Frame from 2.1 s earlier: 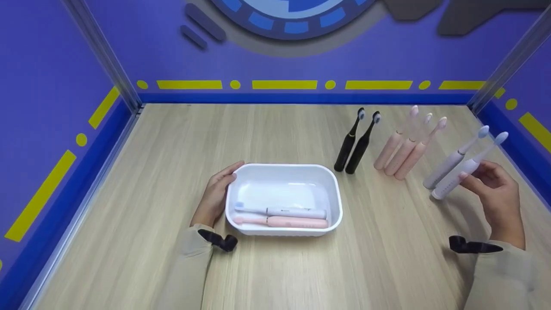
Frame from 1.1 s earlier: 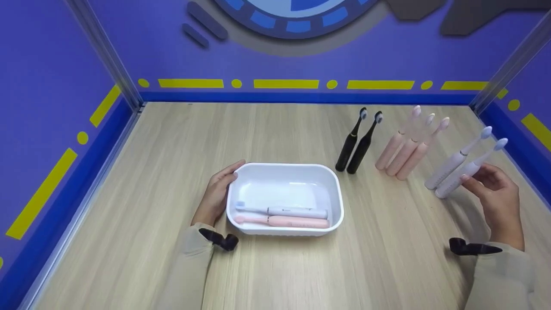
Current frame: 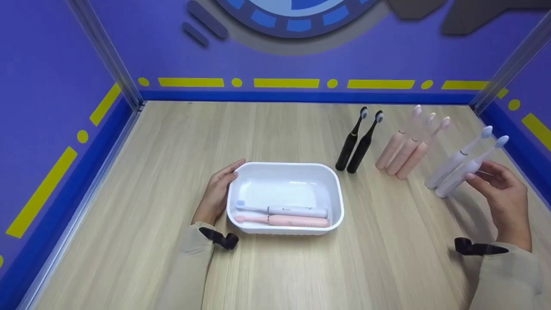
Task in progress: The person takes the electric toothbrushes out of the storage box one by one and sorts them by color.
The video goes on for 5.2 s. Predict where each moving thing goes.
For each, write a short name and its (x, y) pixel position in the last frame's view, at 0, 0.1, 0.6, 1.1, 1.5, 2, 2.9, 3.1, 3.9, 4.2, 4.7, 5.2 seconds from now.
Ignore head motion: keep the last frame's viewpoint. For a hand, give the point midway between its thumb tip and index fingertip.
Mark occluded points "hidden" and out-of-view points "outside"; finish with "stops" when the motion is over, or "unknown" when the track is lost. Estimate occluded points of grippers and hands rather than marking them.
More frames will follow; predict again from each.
right hand: (474, 172) (476, 171) (486, 166) (492, 167) (492, 166) (461, 169) (382, 176) (368, 174) (323, 178) (311, 182) (295, 190) (286, 198)

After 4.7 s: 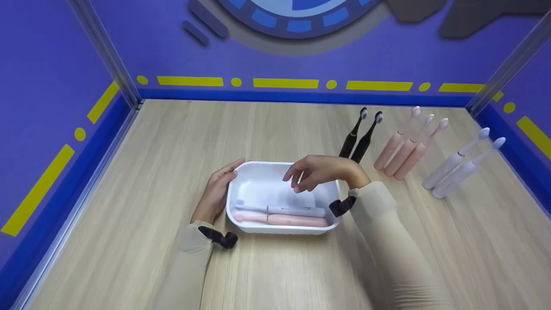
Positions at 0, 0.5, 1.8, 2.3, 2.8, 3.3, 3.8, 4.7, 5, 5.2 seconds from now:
right hand: (294, 190) (285, 198) (290, 213) (290, 214) (290, 214) (293, 214) (294, 213) (294, 212) (293, 209) (293, 206)

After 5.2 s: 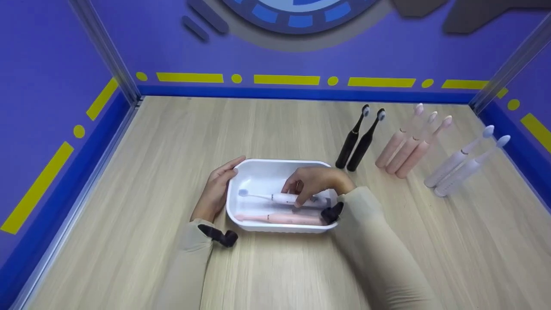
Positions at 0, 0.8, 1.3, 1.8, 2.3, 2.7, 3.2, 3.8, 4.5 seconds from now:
white electric toothbrush: (286, 199) (284, 184) (289, 176) (296, 169) (304, 165) (315, 162) (333, 155) (352, 151) (369, 150)
right hand: (293, 204) (291, 192) (295, 183) (301, 176) (308, 173) (318, 169) (335, 163) (354, 160) (371, 159)

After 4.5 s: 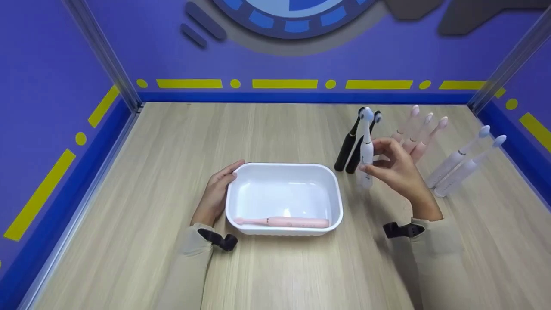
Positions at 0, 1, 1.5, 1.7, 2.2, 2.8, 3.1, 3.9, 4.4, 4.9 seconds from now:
white electric toothbrush: (367, 152) (399, 157) (410, 160) (414, 162) (438, 158) (489, 154) (500, 154) (513, 161) (503, 168) (490, 175)
right hand: (369, 161) (397, 165) (408, 168) (412, 169) (435, 166) (479, 159) (490, 159) (503, 164) (493, 173) (481, 179)

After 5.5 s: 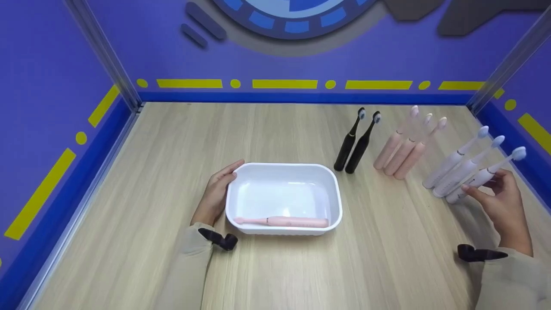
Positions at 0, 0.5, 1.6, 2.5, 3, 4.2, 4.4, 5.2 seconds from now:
right hand: (474, 181) (472, 182) (498, 170) (538, 158) (517, 152) (406, 161) (387, 170) (343, 182)

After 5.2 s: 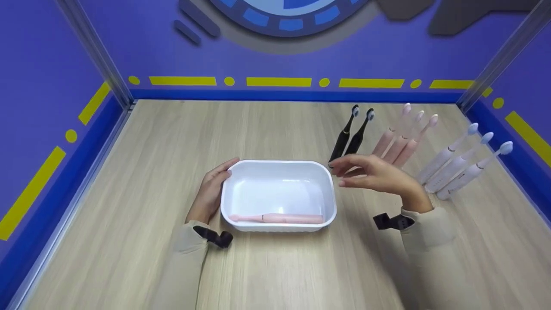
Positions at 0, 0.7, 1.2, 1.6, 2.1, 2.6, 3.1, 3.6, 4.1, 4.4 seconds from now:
right hand: (337, 178) (306, 182) (292, 189) (282, 197) (278, 207) (276, 217) (276, 220) stops

